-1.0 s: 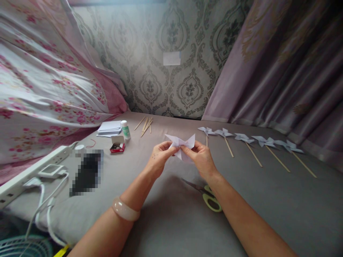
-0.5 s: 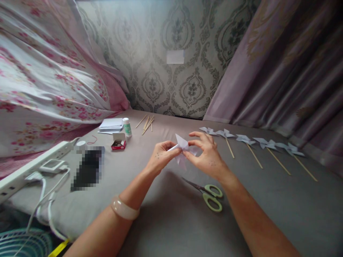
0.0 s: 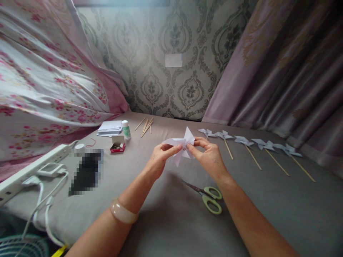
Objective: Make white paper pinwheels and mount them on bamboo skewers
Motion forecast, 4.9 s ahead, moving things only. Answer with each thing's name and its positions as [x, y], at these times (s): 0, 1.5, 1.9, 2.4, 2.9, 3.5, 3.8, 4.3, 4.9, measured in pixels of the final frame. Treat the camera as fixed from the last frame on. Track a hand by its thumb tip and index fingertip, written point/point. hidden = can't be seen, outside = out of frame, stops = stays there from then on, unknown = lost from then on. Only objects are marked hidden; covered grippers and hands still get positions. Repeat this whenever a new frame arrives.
white paper pinwheel: [184, 146] [182, 143] [182, 144] [181, 145] [181, 146] [185, 148] [188, 146] [193, 143] [201, 139]
left hand: [181, 146]/[182, 146] [184, 148]/[182, 144] [184, 149]/[183, 146] [182, 149]/[183, 147] [184, 151]/[184, 148] [175, 140]/[181, 150] [169, 138]/[173, 149] [168, 142]/[168, 147] [147, 137]/[148, 137]
right hand: [187, 145]/[187, 147] [183, 148]/[183, 148] [182, 148]/[182, 149] [182, 149]/[182, 151] [181, 150]/[180, 151] [184, 150]/[183, 148] [189, 148]/[188, 145] [193, 144]/[193, 143] [202, 141]/[202, 140]

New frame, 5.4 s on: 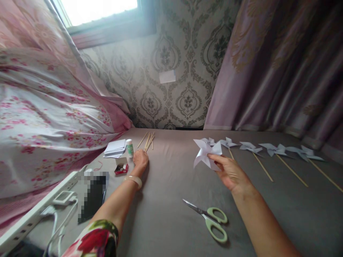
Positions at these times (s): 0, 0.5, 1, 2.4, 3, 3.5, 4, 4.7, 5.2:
white paper pinwheel: [207, 153] [211, 153] [210, 153] [233, 128] [207, 139] [206, 141] stops
bamboo skewer: [148, 144] [150, 153] [146, 154] [175, 167] [180, 169] [181, 167] [182, 162] [179, 168] [180, 172]
left hand: [145, 153]/[146, 154] [146, 161]/[146, 161] [137, 154]/[136, 154] [185, 142]/[185, 141] [191, 143]/[190, 143] [194, 146]/[191, 144] [195, 149]/[189, 146] [192, 145]/[190, 142] [192, 144]/[191, 143]
right hand: [208, 155]/[210, 154] [211, 155]/[213, 152] [210, 156]/[212, 153] [232, 134]/[238, 131] [206, 142]/[206, 140] [207, 144]/[207, 141] stops

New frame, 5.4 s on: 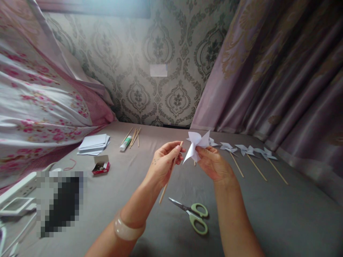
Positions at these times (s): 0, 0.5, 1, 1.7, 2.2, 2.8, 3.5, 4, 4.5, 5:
white paper pinwheel: [196, 145] [198, 150] [200, 154] [201, 155] [201, 155] [199, 155] [187, 145] [185, 144] stops
bamboo skewer: [171, 173] hidden hidden hidden hidden hidden hidden [175, 160] [171, 168] [168, 176]
left hand: [185, 147]/[183, 144] [192, 150]/[190, 149] [192, 151]/[192, 151] [194, 151]/[193, 151] [193, 152]/[193, 151] [193, 152]/[193, 151] [186, 149]/[185, 148] [173, 139]/[182, 148] [184, 150]/[181, 148] [183, 150]/[179, 154]
right hand: [197, 148]/[195, 144] [196, 151]/[193, 148] [198, 155]/[196, 152] [199, 154]/[197, 153] [199, 155]/[197, 153] [196, 156]/[196, 153] [188, 148]/[187, 145] [185, 146]/[185, 143] stops

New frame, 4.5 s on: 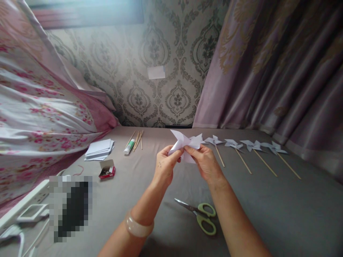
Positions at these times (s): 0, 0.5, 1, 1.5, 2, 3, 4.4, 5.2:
white paper pinwheel: [185, 145] [185, 145] [184, 149] [184, 149] [185, 149] [204, 138] [194, 133] [197, 135]
bamboo skewer: [174, 169] [171, 177] [169, 185] hidden hidden [192, 163] [188, 156] [188, 159]
left hand: [185, 150]/[183, 148] [185, 150]/[181, 154] [185, 153]/[182, 155] [185, 154]/[182, 155] [185, 153]/[182, 154] [195, 169]/[197, 167] [193, 164]/[192, 161] [193, 166]/[193, 162]
right hand: [185, 146]/[184, 144] [185, 147]/[185, 143] [184, 149]/[184, 147] [184, 150]/[184, 148] [184, 149]/[184, 148] [224, 134]/[220, 128] [214, 146]/[211, 129] [213, 146]/[206, 139]

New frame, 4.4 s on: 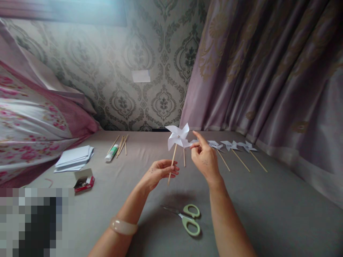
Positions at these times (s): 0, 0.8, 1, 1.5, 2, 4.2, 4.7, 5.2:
white paper pinwheel: [178, 136] [181, 139] [181, 138] [179, 139] [171, 140] [168, 141] stops
bamboo skewer: [173, 160] [173, 162] [173, 161] [172, 162] [168, 163] [169, 150] [169, 151] [168, 156]
left hand: [177, 167]/[177, 164] [177, 169]/[178, 165] [177, 169]/[178, 165] [177, 168]/[177, 165] [173, 169]/[172, 165] [169, 154]/[169, 153] [168, 156]/[169, 155] [157, 160]/[156, 164]
right hand: [196, 149]/[193, 132] [195, 149]/[190, 142] [189, 153]/[183, 148] [194, 149]/[190, 138] [183, 157]/[177, 149] [207, 148]/[201, 147] [210, 148]/[204, 146] [231, 140]/[225, 138]

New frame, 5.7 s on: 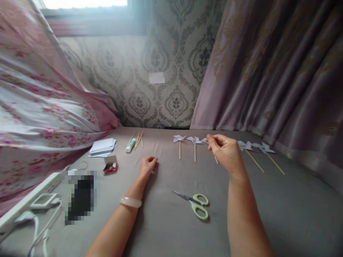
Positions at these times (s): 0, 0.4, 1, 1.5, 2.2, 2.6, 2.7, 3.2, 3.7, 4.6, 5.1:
left hand: [158, 158]/[159, 161] [158, 160]/[160, 162] [149, 156]/[150, 158] [99, 147]/[102, 147] [112, 149]/[110, 147] [111, 149]/[110, 147] [111, 149]/[110, 147] [111, 148]/[111, 147] [113, 148]/[110, 147] [111, 146]/[109, 147] [110, 145]/[108, 148]
right hand: [207, 136]/[206, 144] [168, 161]/[169, 164] [154, 201]/[156, 206] [153, 201]/[155, 206] [153, 198]/[156, 204] stops

